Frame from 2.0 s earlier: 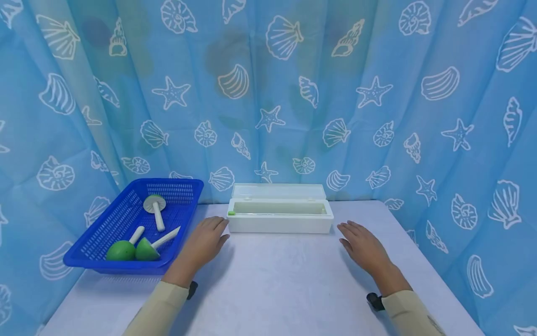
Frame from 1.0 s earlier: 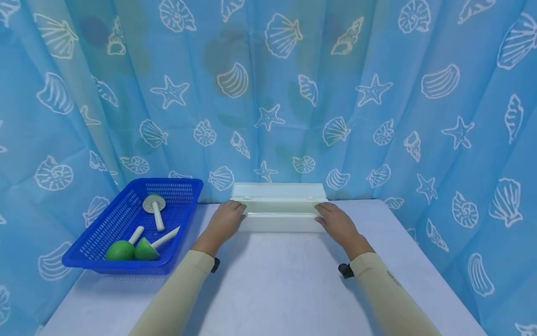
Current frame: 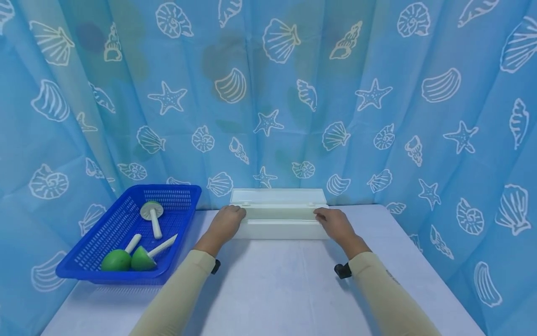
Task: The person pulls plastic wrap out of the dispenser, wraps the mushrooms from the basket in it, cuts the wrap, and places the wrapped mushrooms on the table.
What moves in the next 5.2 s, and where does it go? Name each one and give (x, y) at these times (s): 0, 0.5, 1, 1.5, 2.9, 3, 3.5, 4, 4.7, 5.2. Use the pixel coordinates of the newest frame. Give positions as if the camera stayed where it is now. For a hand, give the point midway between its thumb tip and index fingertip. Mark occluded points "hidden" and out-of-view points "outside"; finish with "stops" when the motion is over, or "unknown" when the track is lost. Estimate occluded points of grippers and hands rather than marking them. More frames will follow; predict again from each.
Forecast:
clear plastic wrap: (279, 216) (279, 213) (277, 213) (277, 213) (277, 206) (277, 206) (276, 205) (275, 202) (276, 197) (275, 194)
left hand: (247, 213) (249, 210) (248, 207) (249, 206) (246, 193) (245, 192) (244, 191) (242, 185) (242, 178) (240, 174)
right hand: (318, 213) (314, 212) (310, 211) (311, 209) (316, 197) (315, 197) (314, 197) (314, 190) (314, 183) (314, 177)

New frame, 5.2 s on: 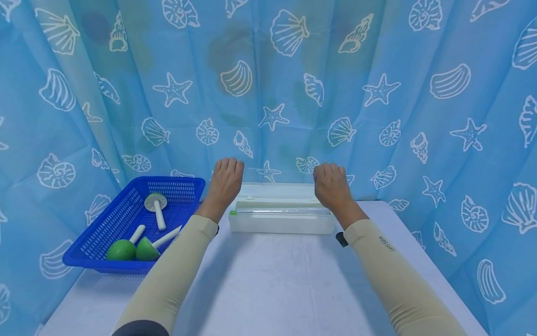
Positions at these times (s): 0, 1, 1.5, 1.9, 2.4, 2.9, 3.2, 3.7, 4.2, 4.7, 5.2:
clear plastic wrap: (279, 190) (280, 185) (280, 181) (281, 179) (281, 176) (281, 174) (281, 173) (281, 172) (284, 198) (282, 234) (283, 259)
left hand: (244, 169) (245, 157) (244, 152) (243, 147) (243, 141) (241, 137) (240, 135) (237, 134) (233, 183) (231, 250) (239, 296)
right hand: (319, 174) (321, 164) (322, 159) (322, 154) (324, 148) (328, 142) (329, 139) (330, 139) (336, 188) (333, 253) (332, 297)

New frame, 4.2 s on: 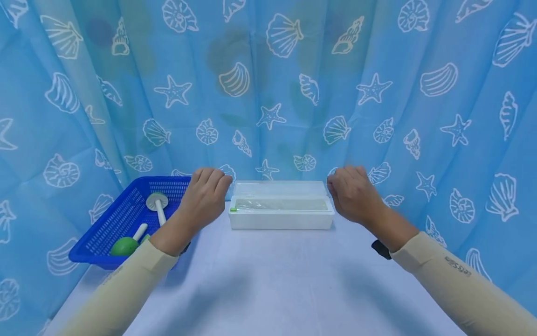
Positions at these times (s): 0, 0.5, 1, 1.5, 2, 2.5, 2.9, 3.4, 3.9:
clear plastic wrap: (281, 193) (280, 228) (281, 253) (282, 259) (282, 259) (284, 261) stops
left hand: (233, 180) (232, 243) (240, 286) (244, 305) (246, 310) (247, 326) (246, 323) (240, 315) (235, 289)
right hand: (330, 182) (329, 244) (329, 287) (325, 300) (325, 304) (332, 308) (335, 311) (335, 307) (337, 282)

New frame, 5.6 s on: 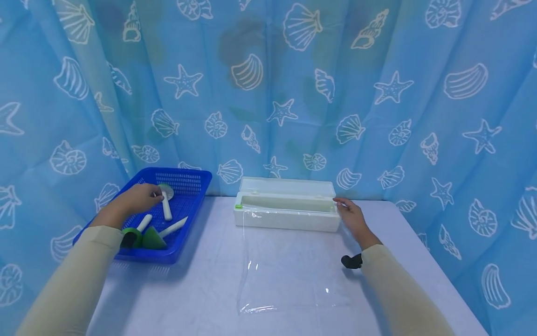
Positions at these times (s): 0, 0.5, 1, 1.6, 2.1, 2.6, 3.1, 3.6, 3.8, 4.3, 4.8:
green-capped toy mushroom: (165, 199) (165, 199) (166, 199) (167, 198) (167, 199) (167, 194) (176, 189) (184, 184) (184, 182) (186, 178) (197, 174)
left hand: (173, 197) (172, 194) (172, 194) (177, 204) (178, 203) (178, 198) (184, 188) (192, 185) (192, 184) (194, 181) (202, 178)

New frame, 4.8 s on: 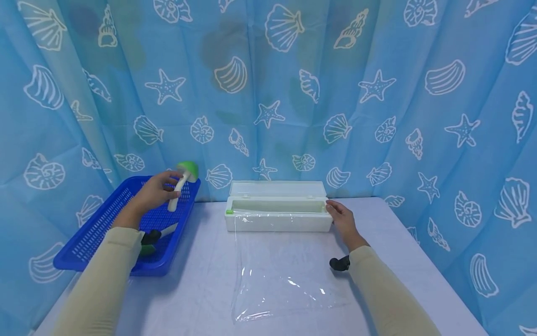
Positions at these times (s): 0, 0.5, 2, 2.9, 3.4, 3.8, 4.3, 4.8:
green-capped toy mushroom: (183, 181) (201, 185) (260, 215) (294, 252) (298, 268) (296, 274) (296, 276) (297, 281)
left hand: (190, 184) (205, 189) (258, 220) (288, 253) (291, 267) (290, 274) (290, 276) (289, 280)

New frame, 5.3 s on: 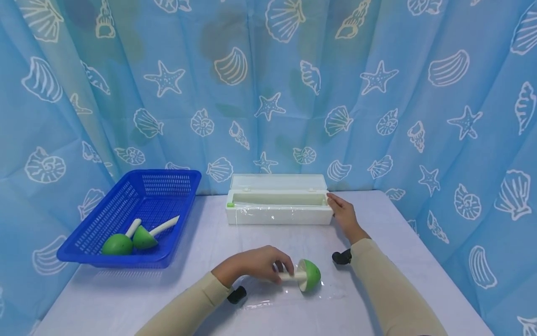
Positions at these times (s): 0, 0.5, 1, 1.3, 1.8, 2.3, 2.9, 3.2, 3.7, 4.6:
clear plastic wrap: (284, 256) (284, 256) (284, 256) (284, 256) (285, 258) (285, 258) (284, 256) (284, 253) (283, 251) (282, 244)
green-capped toy mushroom: (298, 276) (297, 277) (297, 277) (297, 277) (297, 277) (297, 277) (297, 277) (297, 276) (297, 270) (294, 258)
left hand: (289, 275) (281, 266) (260, 293) (253, 311) (250, 305) (246, 304) (243, 292) (243, 284) (245, 271) (245, 264)
right hand: (331, 194) (334, 195) (340, 227) (338, 276) (340, 296) (339, 294) (335, 284) (333, 279) (327, 271) (325, 253)

